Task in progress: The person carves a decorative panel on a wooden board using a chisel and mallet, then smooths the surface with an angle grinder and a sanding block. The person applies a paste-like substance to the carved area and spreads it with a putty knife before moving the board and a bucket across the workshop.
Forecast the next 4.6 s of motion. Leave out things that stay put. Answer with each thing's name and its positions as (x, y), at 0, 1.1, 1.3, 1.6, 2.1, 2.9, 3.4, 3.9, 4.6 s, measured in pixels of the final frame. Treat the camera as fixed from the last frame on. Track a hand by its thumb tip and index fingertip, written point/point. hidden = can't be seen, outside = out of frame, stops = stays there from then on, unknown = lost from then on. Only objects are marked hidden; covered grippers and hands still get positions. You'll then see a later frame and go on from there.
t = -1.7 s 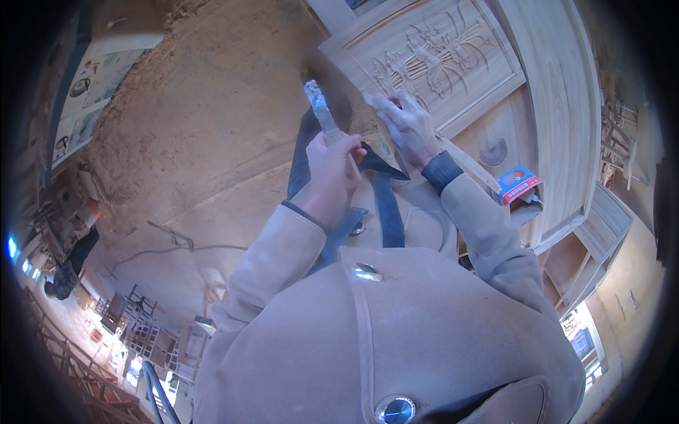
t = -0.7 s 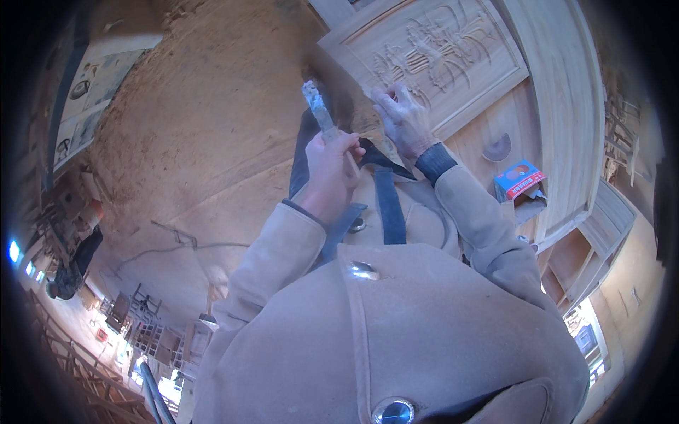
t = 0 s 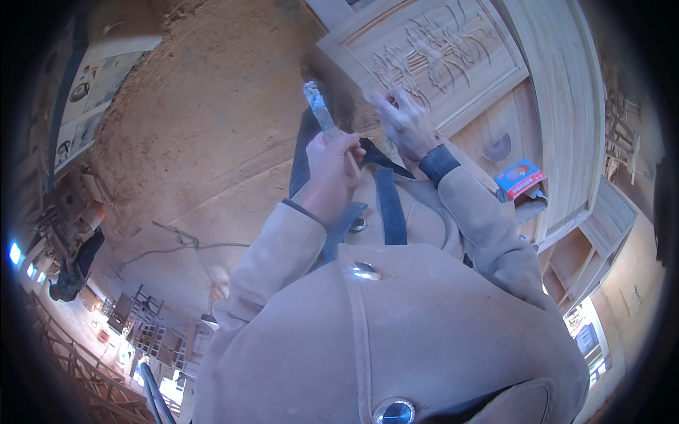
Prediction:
putty knife with wooden handle: (329, 127) (328, 129) (324, 128) (327, 127) (328, 129) (343, 129) (342, 129) (330, 130) (329, 130)
thin pale wooden strip: (437, 138) (446, 65) (447, 49) (448, 112) (439, 131) (437, 133) (442, 125) (442, 134) (439, 141)
left hand: (355, 134)/(347, 138) (352, 134)/(344, 138) (351, 133)/(343, 137) (353, 133)/(345, 139) (354, 136)/(347, 141) (365, 145)/(354, 142) (354, 149)/(347, 142) (350, 144)/(339, 144) (351, 144)/(340, 145)
right hand: (383, 112)/(373, 96) (363, 65)/(356, 63) (378, 66)/(368, 58) (388, 100)/(379, 90) (386, 108)/(374, 96) (372, 109)/(364, 94) (377, 109)/(359, 94) (388, 111)/(378, 97) (386, 115)/(375, 99)

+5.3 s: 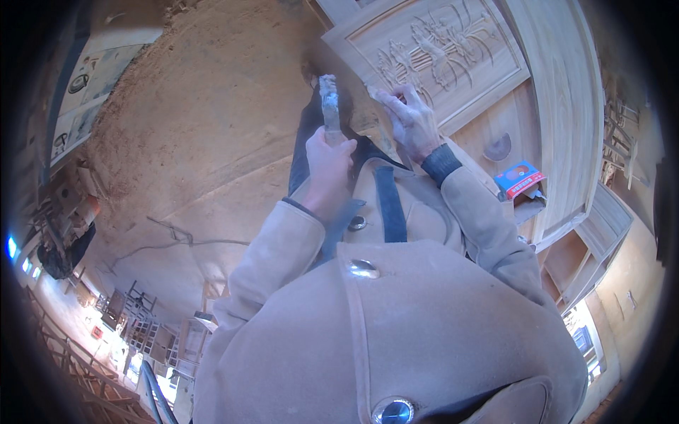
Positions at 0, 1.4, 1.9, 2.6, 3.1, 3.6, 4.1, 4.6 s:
putty knife with wooden handle: (332, 125) (344, 37) (319, 63) (311, 120) (327, 94) (338, 83) (338, 73) (336, 90)
thin pale wooden strip: (442, 138) (400, 192) (338, 186) (270, 180) stops
left hand: (355, 140)/(344, 139) (354, 67)/(346, 60) (301, 92)/(306, 82) (279, 104)/(306, 82) (352, 37)/(406, 35) stops
right hand: (390, 110)/(378, 96) (417, 202)/(421, 192) (289, 221)/(288, 225) (300, 114)/(304, 107) (311, 93)/(329, 92) (318, 76)/(340, 84) (317, 63)/(340, 75) (309, 81)/(334, 91)

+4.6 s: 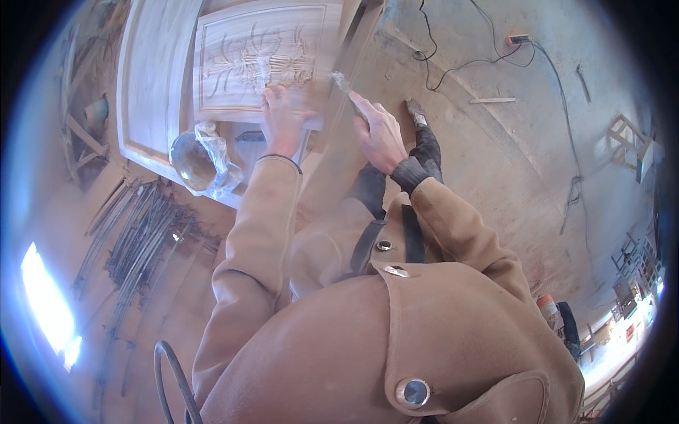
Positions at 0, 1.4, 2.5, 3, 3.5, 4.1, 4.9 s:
putty knife with wooden handle: (353, 96) (336, 91) (362, 111) (308, 146) (215, 178) (217, 176) (208, 183)
carved wooden panel: (265, 63) (265, 63) (265, 63) (265, 63) (265, 63) (283, 55) (276, 56)
left hand: (312, 113)/(279, 88) (321, 110)/(284, 84) (323, 112)/(293, 88) (316, 159)/(321, 142) (237, 183)/(230, 185) (230, 186)/(214, 185) (278, 119)/(286, 113)
right hand: (361, 121)/(356, 97) (334, 104)/(340, 84) (369, 127)/(376, 104) (296, 135)/(296, 121) (299, 121)/(293, 97) (354, 1)/outside (290, 18)/(304, 2)

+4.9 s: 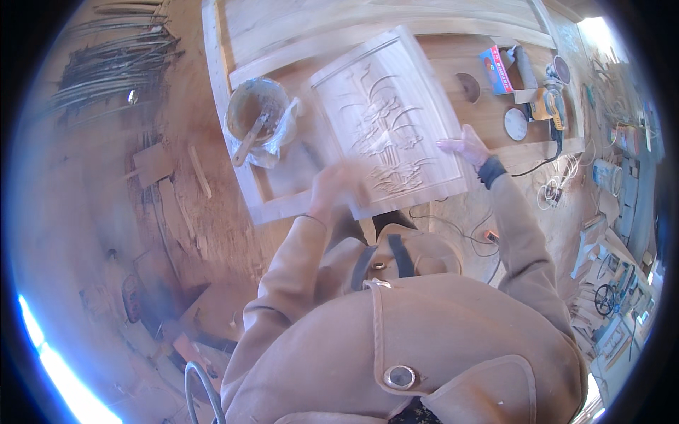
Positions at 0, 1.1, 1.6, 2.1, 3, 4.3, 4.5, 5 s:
carved wooden panel: (388, 125) (332, 150) (269, 168) (182, 221) (162, 202) (132, 51) (136, 28) outside
left hand: (346, 170)/(351, 168) (303, 175)/(306, 170) (219, 222)/(222, 216) (164, 266)/(167, 258) (147, 225)/(150, 219) (112, 64)/(115, 62) (113, 42)/(116, 40) outside
right hand: (437, 142)/(448, 134) (396, 245)/(408, 233) (361, 245)/(371, 242) (256, 272)/(262, 269) (191, 207)/(195, 202) (120, 52)/(122, 46) (119, 32)/(121, 25) outside

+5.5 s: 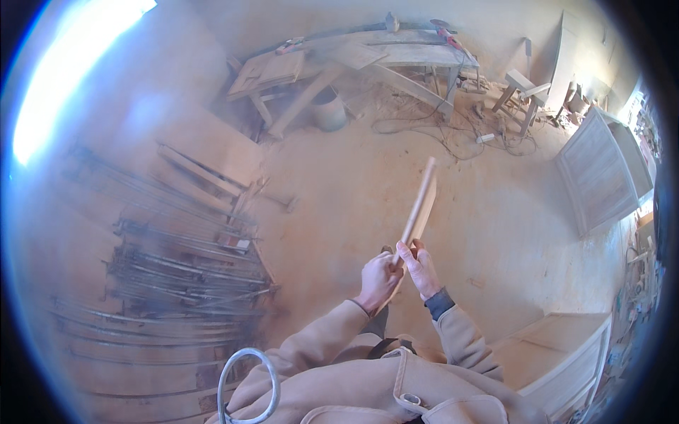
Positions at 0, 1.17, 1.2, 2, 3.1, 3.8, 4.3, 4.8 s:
carved wooden panel: (418, 217) (415, 76) (412, 75) (367, 58) (359, 68) hidden hidden hidden
left hand: (399, 269)/(397, 265) (354, 158)/(356, 162) (351, 167)/(352, 170) (326, 157)/(329, 162) (362, 144)/(362, 147) (426, 194)/(424, 191) (400, 228)/(399, 226) (397, 274)/(394, 274)
right hand: (400, 245)/(406, 241) (434, 72)/(437, 76) (431, 68)/(433, 72) (382, 43)/(382, 49) (343, 80)/(345, 81) (295, 146)/(296, 145) (277, 216)/(277, 216) (254, 315)/(255, 310)

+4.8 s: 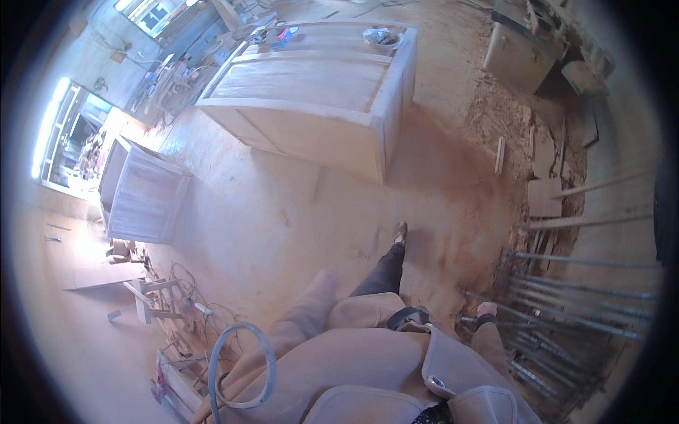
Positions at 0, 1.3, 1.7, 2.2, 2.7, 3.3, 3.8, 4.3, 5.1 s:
putty knife with wooden handle: hidden (391, 36) (391, 36) (391, 36) (394, 42) (389, 38) (381, 40) (399, 34) (414, 42)
small plastic-lined bucket of paste: (381, 38) (381, 38) (381, 38) (381, 38) (384, 45) (382, 37) (377, 39) (394, 31) (407, 41)
left hand: (330, 279)/(332, 280) (397, 137)/(397, 138) (372, 103)/(367, 106) (359, 84)/(346, 97) (354, 92)/(352, 106) (394, 83)/(393, 87) (394, 79)/(393, 81) (419, 53)/(416, 56) (424, 36)/(422, 38)
right hand: (480, 306)/(477, 310) (517, 143)/(516, 144) (515, 112)/(513, 111) (502, 79)/(499, 77) (484, 54)/(482, 54) (460, 40)/(461, 40) (443, 25)/(445, 24) (410, 17)/(411, 19) (383, 43)/(380, 45)

